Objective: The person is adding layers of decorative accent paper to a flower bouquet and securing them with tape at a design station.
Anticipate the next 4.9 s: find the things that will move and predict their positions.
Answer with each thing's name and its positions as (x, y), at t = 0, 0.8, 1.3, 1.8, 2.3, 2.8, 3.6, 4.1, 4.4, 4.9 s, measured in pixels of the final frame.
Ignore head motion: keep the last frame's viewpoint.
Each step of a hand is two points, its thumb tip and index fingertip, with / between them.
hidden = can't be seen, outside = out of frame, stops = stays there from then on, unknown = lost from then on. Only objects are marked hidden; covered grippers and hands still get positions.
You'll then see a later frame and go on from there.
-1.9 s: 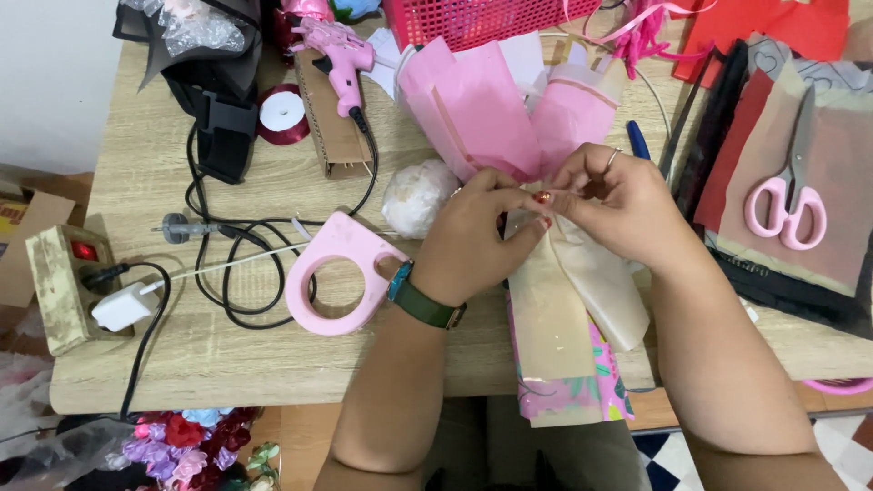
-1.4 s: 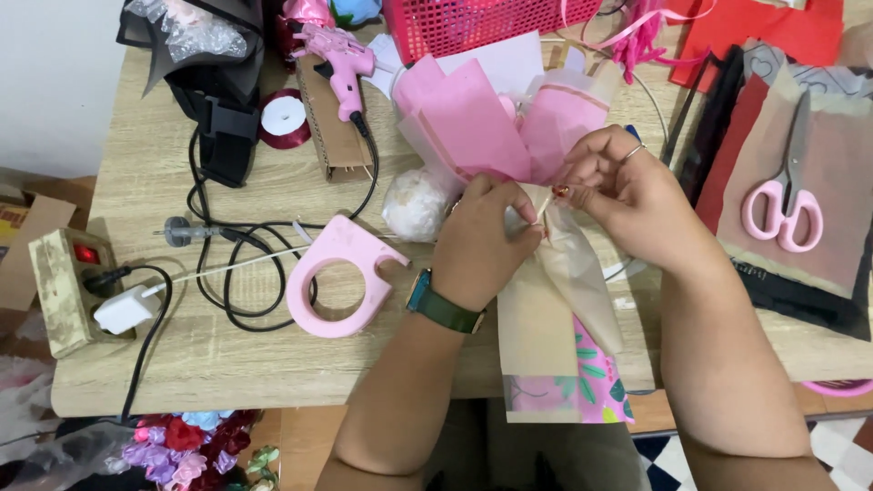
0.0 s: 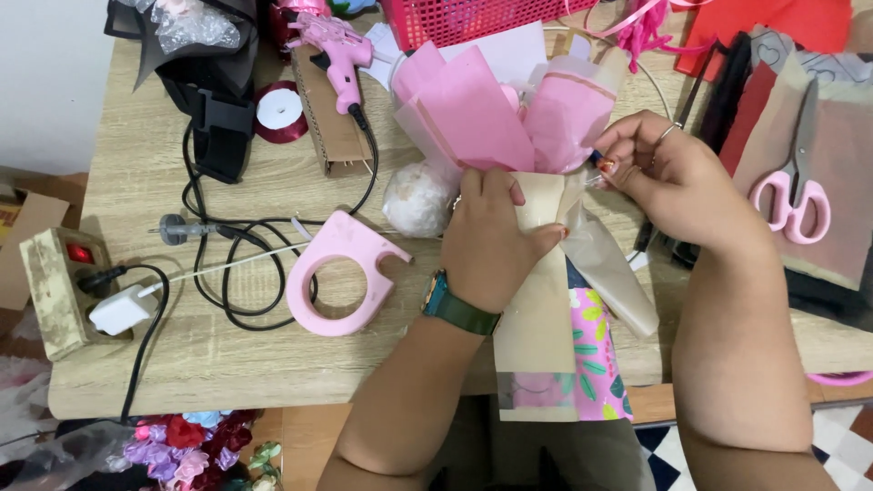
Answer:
beige paper sheet with clear stripe: (535, 300) (525, 284) (507, 241) (534, 258) (552, 236) (543, 188) (556, 194) (571, 184) (573, 184) (621, 248)
translucent pleated beige paper: (604, 262) (629, 246) (662, 292) stops
pink wrapped bouquet: (543, 164) (575, 191) (500, 83) stops
left hand: (562, 236)/(512, 200) (564, 216)/(510, 194) (515, 164)/(453, 102) (558, 194)/(525, 131) (544, 178)/(524, 136) (485, 139)/(498, 135) (446, 127)/(439, 174) (424, 121)/(470, 115) (490, 147)/(481, 129) (552, 200)/(558, 194)
right hand: (612, 168)/(595, 148) (645, 137)/(636, 126) (601, 157)/(575, 137) (600, 215)/(573, 141) (603, 183)/(617, 109) (614, 165)/(610, 114) (612, 183)/(616, 119) (628, 171)/(636, 116) (633, 167)/(645, 111) (581, 197)/(576, 181)

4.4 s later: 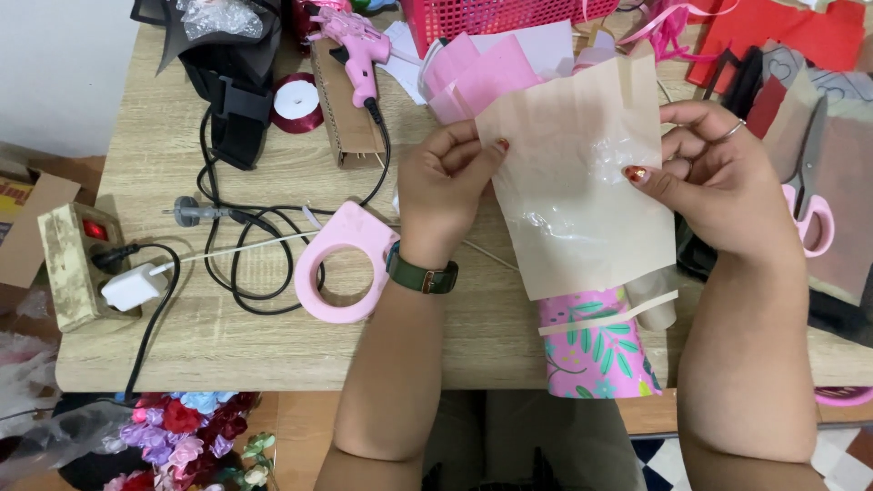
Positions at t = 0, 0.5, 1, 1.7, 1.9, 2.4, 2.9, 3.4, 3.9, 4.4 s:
beige paper sheet with clear stripe: (581, 188) (626, 252) (629, 262) (608, 252) (582, 225) (543, 201) (543, 205) (546, 202) (340, 74) (327, 69)
left hand: (501, 148)/(493, 130) (559, 203)/(565, 198) (570, 207)/(576, 192) (561, 198)/(562, 190) (523, 175)/(517, 161) (477, 156)/(477, 141) (476, 160)/(478, 145) (476, 159)/(474, 147) (271, 117)/(261, 115) (256, 123)/(253, 129)
right hand: (640, 174)/(655, 120) (589, 201)/(584, 185) (594, 181)/(578, 177) (674, 132)/(665, 178) (637, 155)/(625, 162) (633, 168)/(652, 119) (656, 162)/(671, 117) (791, 86)/(838, 64) (739, 91)/(789, 73) (459, 214)/(457, 181)

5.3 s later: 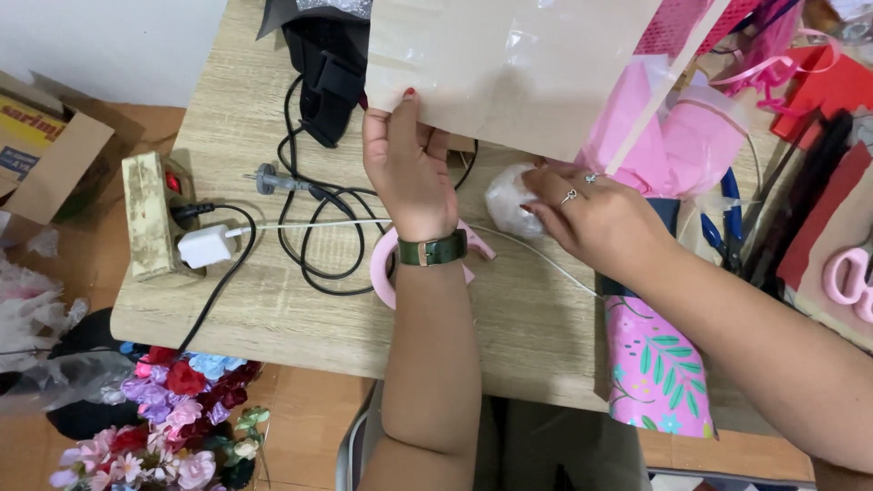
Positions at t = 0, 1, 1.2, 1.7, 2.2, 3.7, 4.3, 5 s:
beige paper sheet with clear stripe: (511, 71) (510, 78) (511, 80) (516, 83) (523, 75) (654, 214) outside (858, 237)
pink-handled scissors: (857, 270) (857, 270) (857, 270) (857, 270) (857, 270) (857, 270) outside outside
left hand: (409, 99)/(403, 93) (411, 102)/(403, 95) (412, 100)/(406, 96) (419, 101)/(413, 96) (422, 100)/(415, 91) (596, 138)/(598, 169) outside/(872, 187) (794, 216)/(798, 209)
right hand: (534, 206)/(533, 177) (536, 214)/(541, 174) (542, 210)/(545, 175) (538, 218)/(513, 204) (559, 237)/(548, 198) (712, 217)/(747, 145) outside outside

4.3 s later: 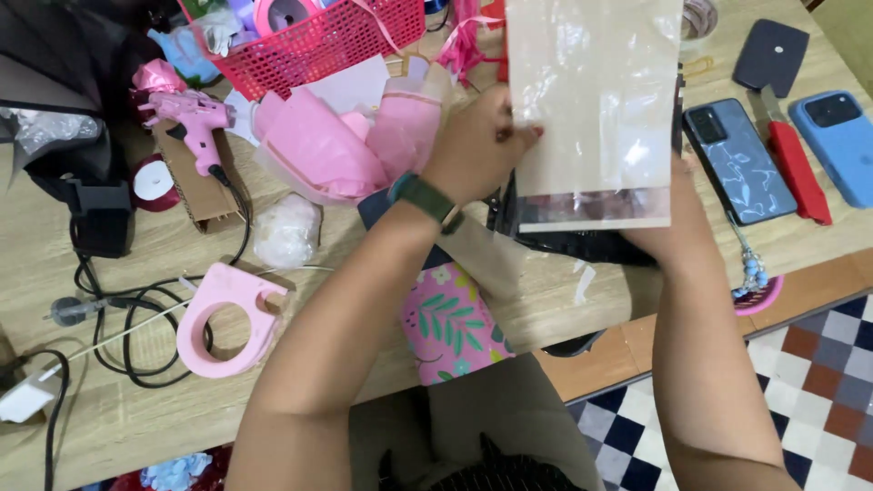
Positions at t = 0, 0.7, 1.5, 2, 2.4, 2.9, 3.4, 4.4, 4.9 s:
beige paper sheet with clear stripe: (595, 109) (620, 138) (577, 146) stops
translucent pleated beige paper: (484, 256) (484, 256) (484, 256) (452, 251) (473, 247) (480, 248) (484, 227) (486, 218) (501, 210)
pink wrapped bouquet: (402, 232) (402, 232) (402, 232) (402, 232) (404, 215) (406, 214) (407, 218) (363, 221) (347, 219)
pink-handled scissors: (641, 155) (698, 126) (555, 158) (553, 174) stops
left hand: (541, 127)/(530, 121) (562, 143)/(563, 136) (211, 151)/(180, 138) (332, 247)/(293, 214) (388, 219)/(382, 191) (405, 222)/(388, 207) (416, 227)/(404, 201) (387, 236)/(364, 213) (363, 236)/(341, 227)
right hand: (641, 157)/(631, 134) (722, 144)/(752, 104) (484, 205)/(489, 147) (404, 217)/(396, 168) (416, 229)/(420, 172) (423, 204)/(413, 164) (446, 181)/(434, 169) (454, 162)/(450, 144) (477, 150)/(470, 132)

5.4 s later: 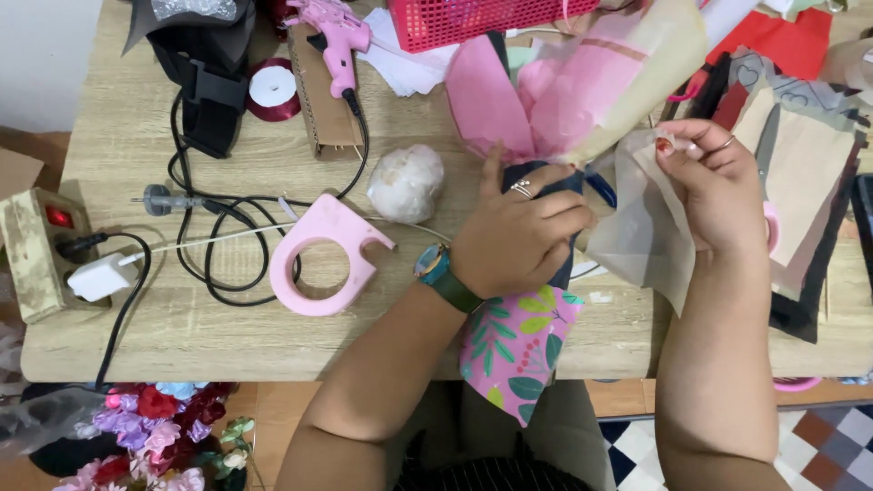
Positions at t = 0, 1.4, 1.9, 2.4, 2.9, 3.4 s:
translucent pleated beige paper: (647, 225) (640, 212) (688, 208) (625, 230) (566, 262) (557, 269)
pink wrapped bouquet: (543, 191) (508, 170) (541, 171) (572, 179) stops
left hand: (561, 235)/(586, 224) (521, 189)/(512, 195) (576, 244)/(570, 195) (585, 241)/(573, 173) (535, 190)/(485, 130) (510, 194)/(477, 129)
right hand: (661, 150)/(665, 129) (681, 130)/(689, 121) (730, 134)/(740, 110) (654, 161)/(666, 160) (615, 167)/(617, 172) (608, 181)/(609, 185)

